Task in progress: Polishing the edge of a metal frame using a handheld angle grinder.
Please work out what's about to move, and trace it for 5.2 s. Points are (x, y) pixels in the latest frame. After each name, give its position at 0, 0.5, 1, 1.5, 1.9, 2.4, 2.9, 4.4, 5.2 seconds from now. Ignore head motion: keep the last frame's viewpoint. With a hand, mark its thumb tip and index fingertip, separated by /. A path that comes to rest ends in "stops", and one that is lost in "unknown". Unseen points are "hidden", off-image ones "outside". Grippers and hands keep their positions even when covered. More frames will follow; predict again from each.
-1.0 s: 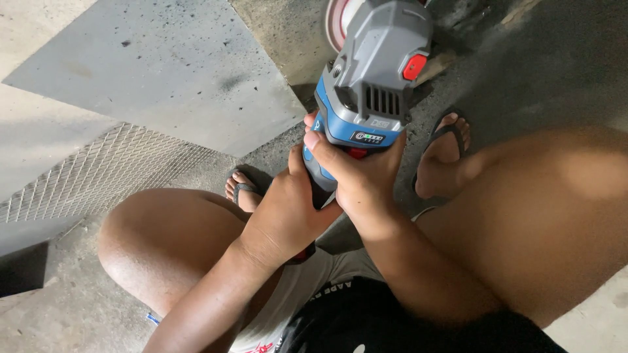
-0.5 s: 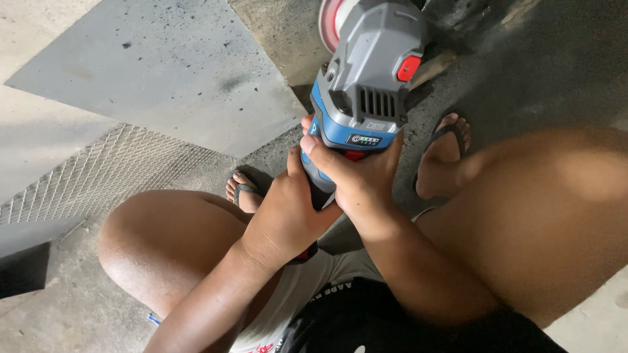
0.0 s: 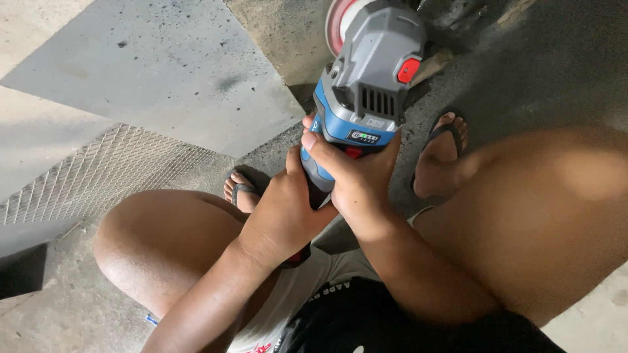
blue and gray angle grinder: (357, 116) (362, 113) (358, 113) (359, 112) (361, 109) (355, 113) (358, 110) (370, 103) (378, 100)
left hand: (337, 201)/(303, 144) (334, 197)/(308, 148) (337, 195)/(308, 150) (339, 197)/(309, 147) (339, 197)/(311, 154) (341, 196)/(310, 154) (340, 197)/(310, 151) (335, 188)/(313, 138) (347, 189)/(320, 139)
right hand: (309, 135)/(345, 105) (315, 127)/(357, 100) (309, 129)/(341, 103) (308, 130)/(337, 104) (312, 125)/(354, 97) (304, 135)/(329, 107) (308, 131)/(342, 105) (318, 117)/(364, 86) (322, 116)/(344, 96)

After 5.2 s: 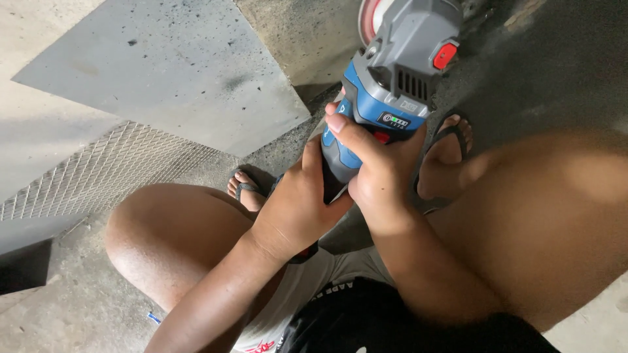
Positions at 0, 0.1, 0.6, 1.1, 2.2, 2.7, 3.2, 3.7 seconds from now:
blue and gray angle grinder: (387, 100) (385, 100) (392, 99) (392, 101) (386, 101) (375, 109) stops
left hand: (353, 188)/(327, 139) (354, 189)/(325, 139) (347, 186)/(324, 129) (347, 182)/(325, 136) (349, 183)/(332, 146) (352, 184)/(329, 153) stops
right hand: (331, 115)/(353, 96) (330, 116)/(356, 94) (340, 115)/(362, 92) (342, 115)/(378, 86) (339, 121)/(364, 94) (325, 131)/(353, 99) (334, 128)/(376, 96) (331, 126)/(373, 100)

